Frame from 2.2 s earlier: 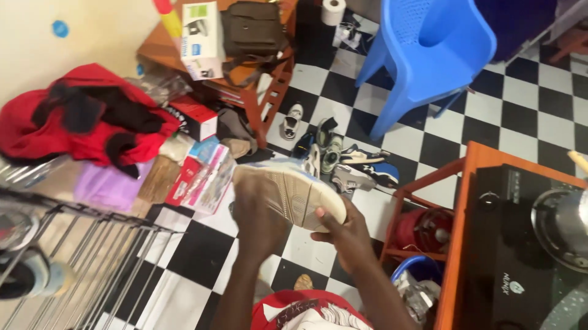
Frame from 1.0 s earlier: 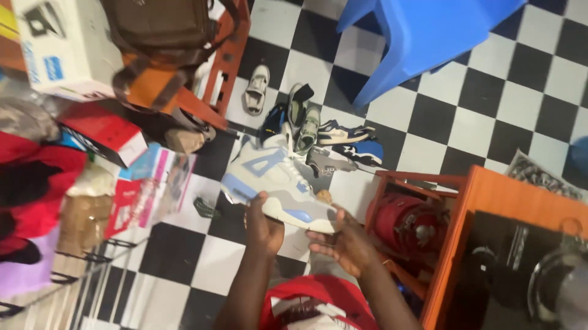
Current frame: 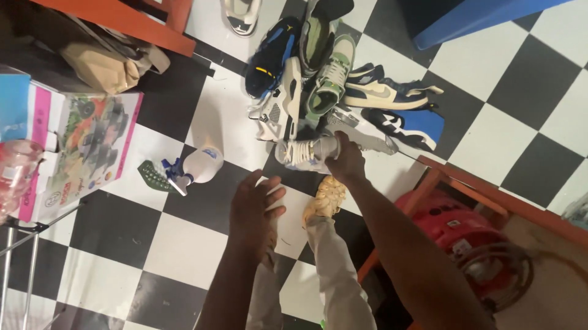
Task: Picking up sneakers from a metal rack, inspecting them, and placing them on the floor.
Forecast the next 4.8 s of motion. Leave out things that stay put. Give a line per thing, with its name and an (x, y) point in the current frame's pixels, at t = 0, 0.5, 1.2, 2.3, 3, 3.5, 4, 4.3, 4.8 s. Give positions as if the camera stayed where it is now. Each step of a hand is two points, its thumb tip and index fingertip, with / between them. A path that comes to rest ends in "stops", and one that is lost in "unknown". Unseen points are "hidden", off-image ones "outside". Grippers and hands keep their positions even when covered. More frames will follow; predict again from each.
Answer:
white, grey and light blue sneaker: (307, 153) (317, 173) stops
left hand: (260, 186)/(259, 174) (253, 171)/(255, 157) unknown
right hand: (329, 157)/(339, 130) (344, 143)/(352, 135) unknown

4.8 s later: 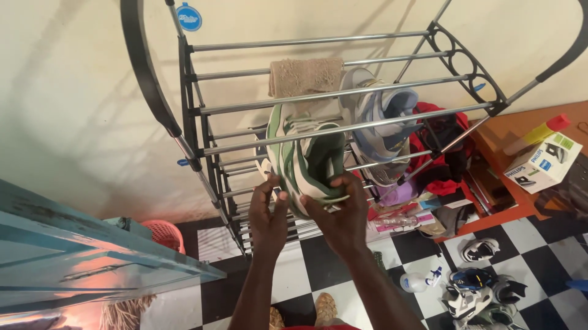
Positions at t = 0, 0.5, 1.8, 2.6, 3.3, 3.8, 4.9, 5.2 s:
green and white sneaker: (308, 160) (313, 186) (413, 257) (420, 290) outside outside (554, 321) (520, 292)
left hand: (285, 194)/(277, 180) (296, 197)/(274, 169) (346, 251)/(352, 256) (406, 274)/(405, 270) outside outside (537, 306)/(527, 307) (520, 294)/(512, 293)
right hand: (306, 200)/(332, 181) (316, 245)/(342, 225) (427, 295)/(448, 244) outside/(433, 322) outside outside outside (518, 305)/(514, 311)

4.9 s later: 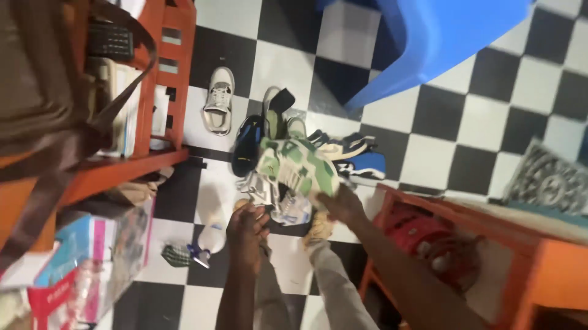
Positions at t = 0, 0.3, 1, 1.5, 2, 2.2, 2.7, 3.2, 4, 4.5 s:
green and white sneaker: (296, 169) (271, 117) (253, 97) stops
left hand: (250, 212)/(255, 208) (246, 174)/(248, 171) (232, 176)/(236, 172) outside unknown
right hand: (319, 195)/(331, 193) (283, 139)/(289, 141) (305, 175)/(302, 171) outside unknown

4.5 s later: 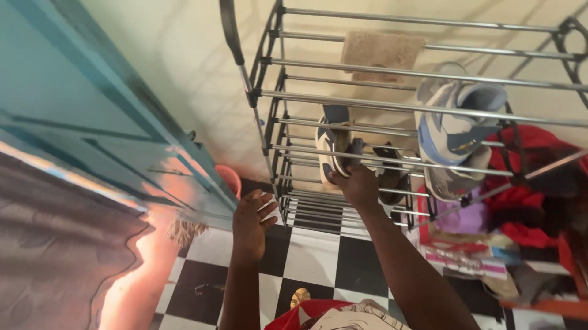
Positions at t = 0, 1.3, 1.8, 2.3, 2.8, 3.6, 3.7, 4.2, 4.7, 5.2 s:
navy and cream sneaker: (337, 147) (344, 219) (355, 233) (351, 234) (361, 233) (398, 237) (401, 240) (456, 297) outside outside
left hand: (257, 196)/(261, 193) (313, 207)/(304, 187) (328, 191)/(326, 177) (366, 237)/(370, 223) (368, 215)/(367, 215) (357, 190)/(364, 195) (364, 191)/(385, 196) (441, 235)/(462, 245) outside outside
right hand: (328, 176)/(342, 177) (399, 253)/(377, 253) (405, 269)/(395, 275) (395, 251)/(379, 271) (389, 249)/(384, 252) (446, 286)/(419, 282) (449, 291)/(418, 290) outside/(456, 324) outside outside

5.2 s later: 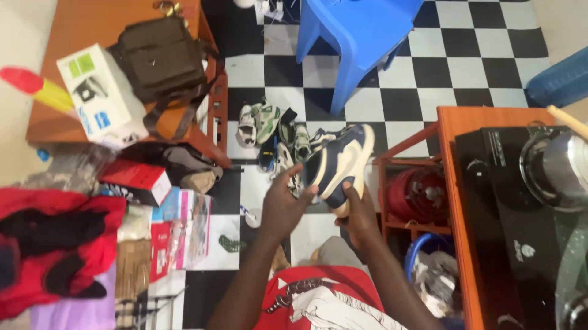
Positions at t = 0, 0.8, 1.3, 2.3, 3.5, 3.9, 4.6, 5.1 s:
navy and cream sneaker: (338, 167) (329, 135) (310, 129) (329, 114) stops
left hand: (314, 184)/(298, 165) (309, 116)/(309, 120) (297, 135)/(296, 135) (274, 76)/(277, 78) outside outside outside outside
right hand: (349, 184)/(343, 182) (336, 126)/(341, 133) (320, 130)/(319, 133) (315, 77)/(307, 87) (250, 314)/(250, 322) outside outside outside

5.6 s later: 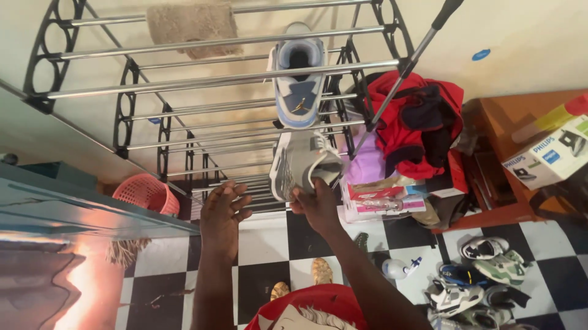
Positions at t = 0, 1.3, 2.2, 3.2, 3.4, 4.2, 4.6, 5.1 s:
grey sneaker with white laces: (305, 166) (260, 208) (351, 249) outside outside outside outside outside
left hand: (229, 191)/(233, 184) (225, 208)/(248, 201) (322, 224)/(311, 188) outside outside outside outside outside
right hand: (296, 190)/(301, 187) (282, 231)/(291, 212) (419, 296)/(396, 293) outside outside outside outside outside

